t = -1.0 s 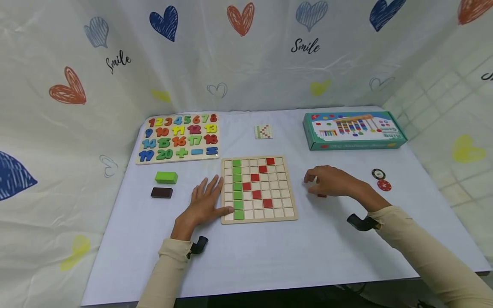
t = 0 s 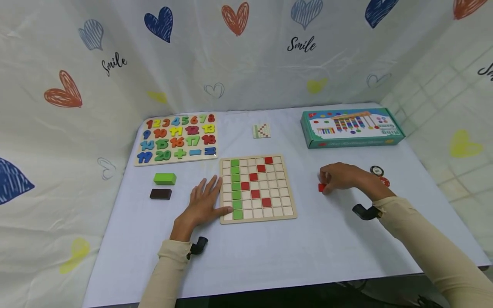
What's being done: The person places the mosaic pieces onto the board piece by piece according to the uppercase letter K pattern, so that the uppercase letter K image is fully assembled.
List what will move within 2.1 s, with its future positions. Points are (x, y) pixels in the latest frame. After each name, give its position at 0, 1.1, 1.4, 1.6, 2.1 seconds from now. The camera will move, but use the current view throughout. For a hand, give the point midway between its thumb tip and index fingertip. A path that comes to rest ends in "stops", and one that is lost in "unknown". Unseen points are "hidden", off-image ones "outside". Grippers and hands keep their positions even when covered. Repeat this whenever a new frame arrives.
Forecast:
red square mosaic tile: (321, 187) (306, 187) (281, 204) (279, 209) (277, 212)
right hand: (330, 189) (315, 188) (290, 203) (287, 207) (286, 211)

